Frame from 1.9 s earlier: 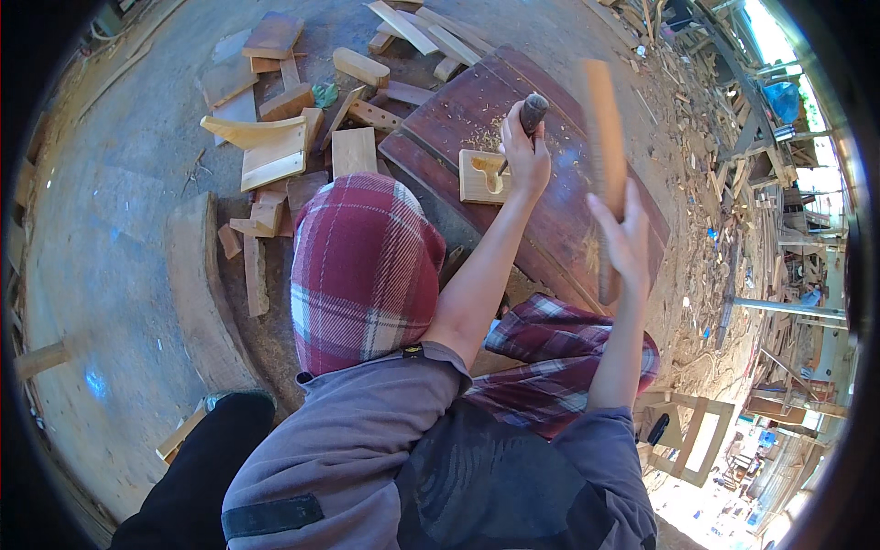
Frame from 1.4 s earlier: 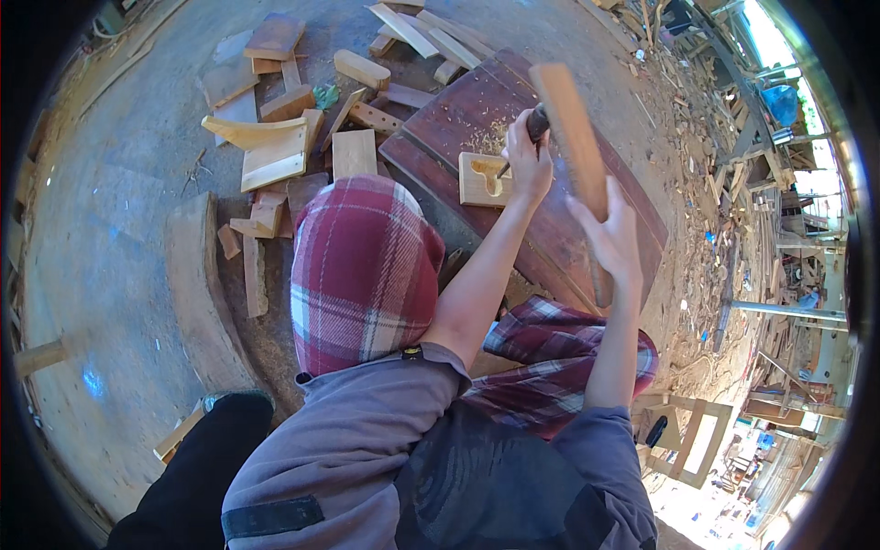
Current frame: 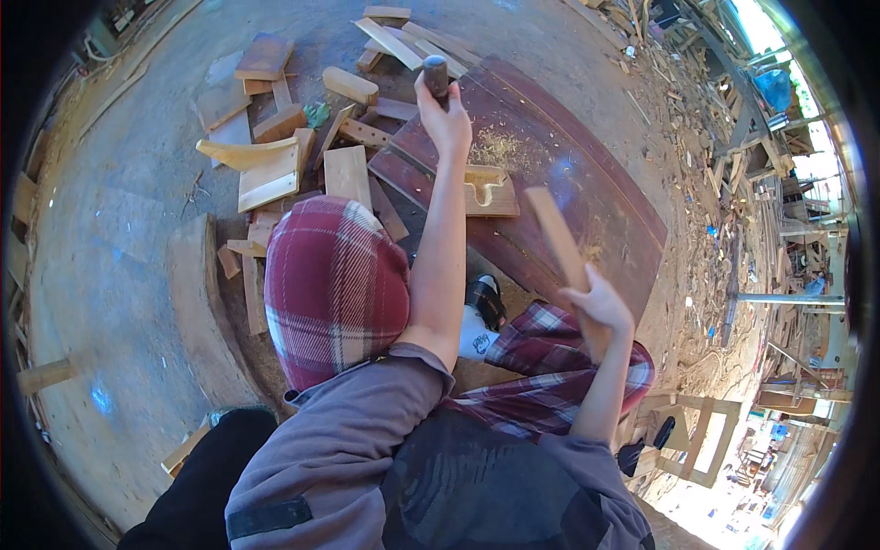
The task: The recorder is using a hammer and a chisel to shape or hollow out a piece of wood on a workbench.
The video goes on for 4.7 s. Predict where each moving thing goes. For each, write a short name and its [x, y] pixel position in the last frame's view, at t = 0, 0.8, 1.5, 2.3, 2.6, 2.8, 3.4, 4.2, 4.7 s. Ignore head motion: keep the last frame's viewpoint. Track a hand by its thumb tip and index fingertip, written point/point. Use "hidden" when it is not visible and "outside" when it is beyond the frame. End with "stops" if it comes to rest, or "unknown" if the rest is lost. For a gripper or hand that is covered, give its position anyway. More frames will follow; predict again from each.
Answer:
dark-handled chisel: [441, 99] [446, 104] [446, 113] [452, 124] [452, 133] [464, 136] [468, 136] [485, 137] [498, 139]
long wooden stick mallet: [571, 265] [556, 264] [568, 243] [580, 241] [580, 237] [592, 196] [539, 161] [559, 160] [554, 162]
left hand: [460, 85]/[434, 69] [460, 95]/[432, 84] [457, 98]/[421, 91] [470, 112]/[419, 104] [471, 122]/[439, 116] [483, 131]/[452, 122] [487, 147]/[457, 123] [509, 154]/[492, 133] [520, 157]/[507, 125]
right hand: [561, 290]/[578, 265] [548, 286]/[566, 265] [558, 263]/[573, 240] [569, 260]/[585, 241] [569, 258]/[585, 234] [576, 222]/[597, 187] [532, 197]/[551, 149] [549, 189]/[576, 143] [546, 194]/[573, 153]

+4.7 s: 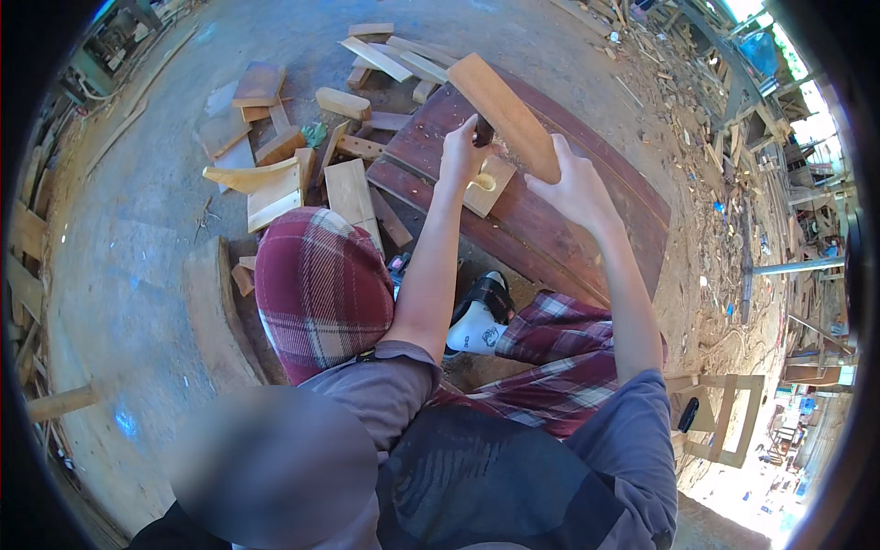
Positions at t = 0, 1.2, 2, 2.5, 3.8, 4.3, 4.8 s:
dark-handled chisel: [483, 136] [456, 129] [466, 135] [481, 138] [492, 143] [497, 139] [503, 141]
long wooden stick mallet: [533, 148] [580, 185] [570, 194] hidden [586, 165] [560, 175] [573, 163]
left hand: [506, 150]/[490, 122] [484, 135]/[462, 124] [479, 147]/[468, 136] [496, 152]/[481, 135] [503, 161]/[495, 133] [507, 161]/[501, 136] [513, 158]/[504, 136]
right hand: [529, 180]/[551, 138] [568, 209]/[586, 184] [560, 214]/[582, 180] unknown

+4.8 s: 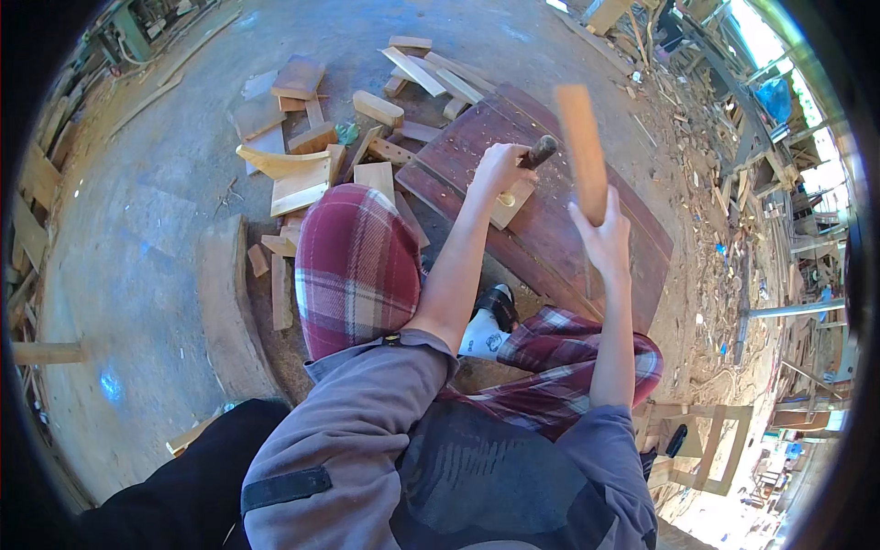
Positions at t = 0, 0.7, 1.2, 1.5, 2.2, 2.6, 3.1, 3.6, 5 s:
long wooden stick mallet: [591, 186] [604, 193] [595, 196] [609, 190] [607, 197] [609, 196] [608, 197] [605, 199] [609, 193]
right hand: [572, 206]/[598, 188] [586, 209]/[610, 197] [577, 213]/[602, 195] [585, 210]/[608, 194] stops

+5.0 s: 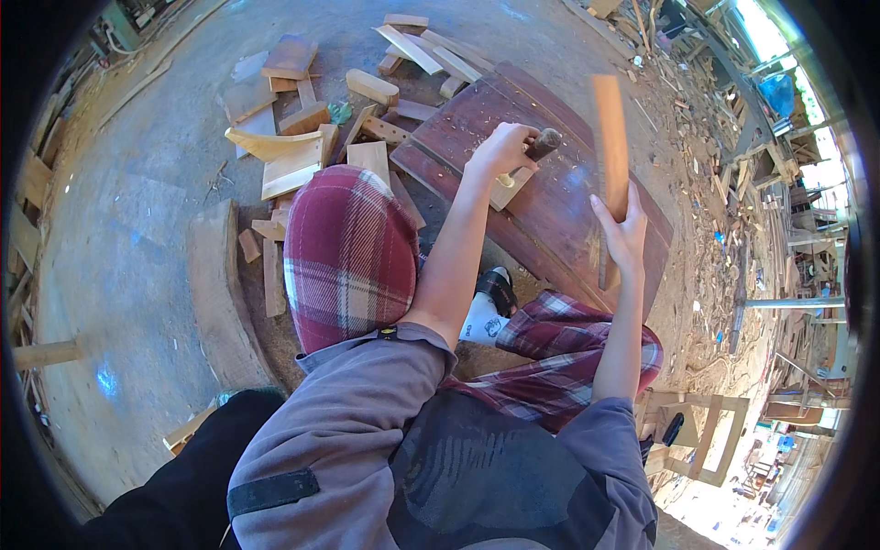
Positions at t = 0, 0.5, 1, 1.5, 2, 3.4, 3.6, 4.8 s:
dark-handled chisel: [529, 154] [535, 156] [538, 150] [538, 149] [536, 150] [539, 143] stops
long wooden stick mallet: [615, 179] [602, 176] [599, 186] [602, 186] [598, 186] [606, 167] [601, 165] [611, 180]
left hand: [536, 169]/[540, 139] [543, 175]/[545, 143] [545, 165]/[547, 139] [542, 166]/[542, 138] [541, 165]/[542, 139] [550, 158]/[547, 132] stops
right hand: [593, 199]/[616, 179] [580, 198]/[604, 184] [581, 203]/[603, 187] [583, 203]/[607, 185] [579, 205]/[602, 187] [578, 181]/[599, 180] [578, 179]/[600, 179] [592, 191]/[610, 191]

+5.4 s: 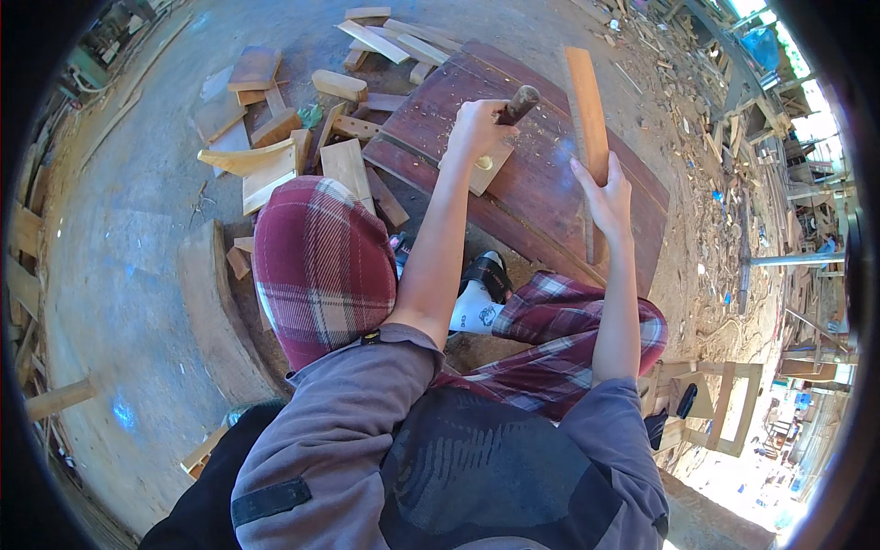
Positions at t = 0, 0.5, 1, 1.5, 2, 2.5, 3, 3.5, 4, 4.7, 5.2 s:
dark-handled chisel: [505, 118] [504, 118] [504, 118] [502, 116] [503, 118] [504, 113] [536, 150] [535, 146] [539, 151] [524, 133] [528, 129]
long wooden stick mallet: [594, 151] [590, 154] [590, 154] [582, 142] [592, 134] [583, 143] [594, 158] [602, 168] [611, 175] [603, 180] [621, 178]
left hand: [516, 132]/[510, 109] [515, 133]/[509, 111] [517, 130]/[509, 108] [515, 129]/[508, 107] [514, 130]/[508, 109] [515, 126]/[512, 103] [550, 161]/[556, 141] [555, 156]/[557, 138] [564, 161]/[562, 145] [552, 139]/[546, 121] [555, 132]/[547, 113]
right hand: [574, 163]/[595, 166] [571, 166]/[591, 165] [570, 168]/[591, 165] [559, 157]/[583, 154] [566, 149]/[590, 152] [561, 156]/[585, 161] [575, 169]/[596, 177] [585, 177]/[604, 184] [602, 179]/[610, 179] [591, 182]/[601, 182] [610, 180]/[614, 183]

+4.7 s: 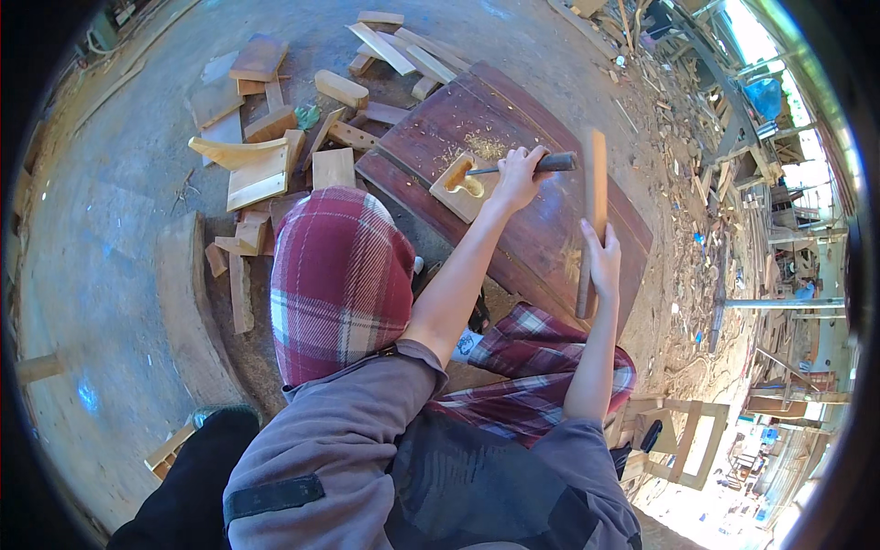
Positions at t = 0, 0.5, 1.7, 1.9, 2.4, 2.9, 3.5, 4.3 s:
long wooden stick mallet: [595, 221] [613, 222] [601, 215] [602, 218] [587, 217] [614, 221] stops
left hand: [551, 174]/[547, 155] [555, 168]/[550, 148] [554, 172]/[550, 153] [557, 173]/[553, 156] [549, 180]/[547, 163] [553, 157]/[549, 139] [550, 160]/[544, 141] [549, 157]/[542, 138]
right hand: [584, 223]/[593, 222] [603, 223]/[605, 225] [589, 218]/[592, 219] [592, 218]/[591, 221] [576, 222]/[582, 225] [603, 223]/[601, 225] stops

